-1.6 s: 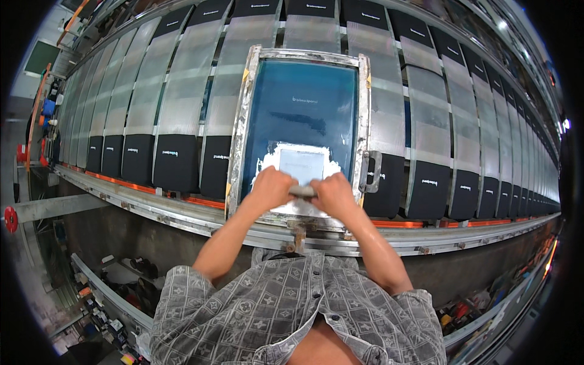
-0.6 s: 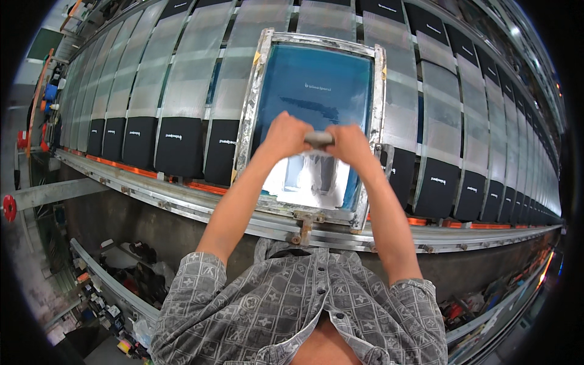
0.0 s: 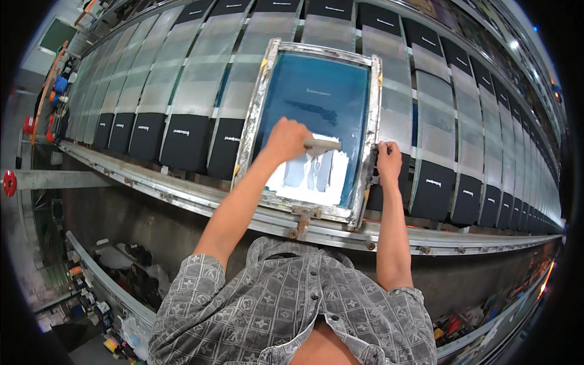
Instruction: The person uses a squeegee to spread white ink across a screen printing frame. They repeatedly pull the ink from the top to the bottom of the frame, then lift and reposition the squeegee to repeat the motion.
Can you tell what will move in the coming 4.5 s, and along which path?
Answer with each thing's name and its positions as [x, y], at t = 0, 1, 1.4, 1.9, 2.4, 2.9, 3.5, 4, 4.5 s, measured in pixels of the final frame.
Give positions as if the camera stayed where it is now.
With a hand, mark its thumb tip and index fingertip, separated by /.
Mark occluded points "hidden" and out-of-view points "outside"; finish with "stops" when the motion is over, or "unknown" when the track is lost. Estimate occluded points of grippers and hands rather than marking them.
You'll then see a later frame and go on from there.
squeegee with wooden handle: [318, 146] [245, 146] [251, 121] [248, 140] [247, 151] [245, 168] [242, 162] [187, 158] [195, 133]
screen printing frame with blue mesh: [312, 130] [253, 117] [246, 115] [246, 115] [246, 115] [246, 115] [254, 120] [201, 108] [207, 114]
left hand: [304, 149]/[307, 144] [234, 159]/[233, 145] [241, 129]/[240, 122] [239, 145]/[236, 137] [238, 155]/[236, 147] [236, 173]/[235, 165] [227, 165]/[237, 159] [181, 161]/[181, 154] [189, 139]/[184, 132]
right hand: [381, 143]/[384, 147] [321, 128]/[325, 132] [251, 122]/[261, 120] [256, 147]/[262, 141] [251, 157]/[257, 151] [248, 178]/[255, 163] [322, 123]/[329, 130] [255, 114]/[260, 119] [256, 119]/[265, 125]

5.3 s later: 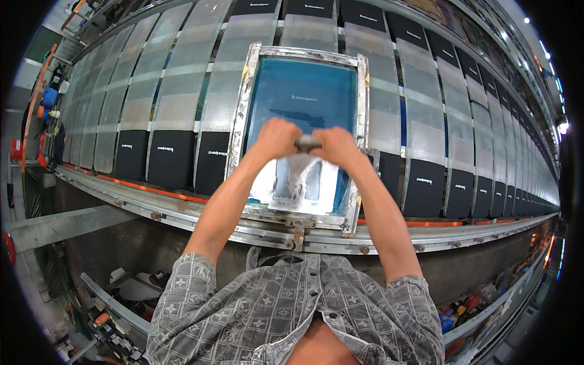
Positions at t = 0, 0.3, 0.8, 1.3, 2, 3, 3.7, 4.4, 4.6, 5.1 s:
squeegee with wooden handle: [307, 144] [303, 190] [306, 160] [304, 138] [229, 183] [234, 176] [237, 138] [239, 130] [229, 181] [176, 174]
screen printing frame with blue mesh: [300, 134] [300, 134] [300, 134] [299, 136] [238, 124] [235, 127] [235, 127] [239, 128] [237, 129] [183, 123]
left hand: [297, 147]/[293, 140] [294, 194]/[293, 187] [295, 165]/[292, 159] [295, 146]/[294, 136] [216, 185]/[220, 177] [227, 179]/[225, 174] [228, 146]/[226, 139] [231, 139]/[230, 131] [216, 184]/[223, 175] [168, 175]/[168, 169]
right hand: [314, 152]/[318, 144] [309, 199]/[315, 188] [311, 171]/[318, 162] [365, 143]/[370, 144] [305, 134]/[310, 135] [240, 186]/[246, 176] [242, 149]/[249, 141] [305, 131]/[312, 134] [310, 125]/[317, 130] [240, 119]/[247, 125]

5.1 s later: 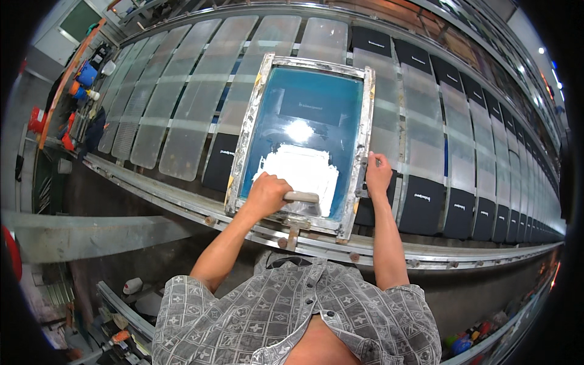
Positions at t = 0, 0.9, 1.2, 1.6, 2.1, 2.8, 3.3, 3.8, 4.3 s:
squeegee with wooden handle: [298, 199] [294, 168] [303, 144] [304, 159] [306, 158] [297, 183] [290, 209] [229, 179] [229, 177]
screen printing frame with blue mesh: [304, 144] [314, 141] [302, 141] [302, 141] [302, 141] [303, 146] [300, 143] [243, 130] [247, 132]
left hand: [285, 199]/[289, 193] [291, 174]/[282, 162] [294, 152]/[292, 144] [295, 163]/[293, 156] [296, 162]/[296, 155] [287, 188]/[286, 179] [272, 214]/[281, 204] [224, 184]/[222, 178] [224, 183]/[222, 172]
right hand: [372, 152]/[372, 158] [363, 156]/[370, 156] [306, 153]/[314, 146] [309, 167]/[315, 161] [312, 167]/[318, 159] [370, 153]/[372, 158] [372, 143]/[375, 150] [297, 137]/[302, 140] [299, 139]/[303, 142]

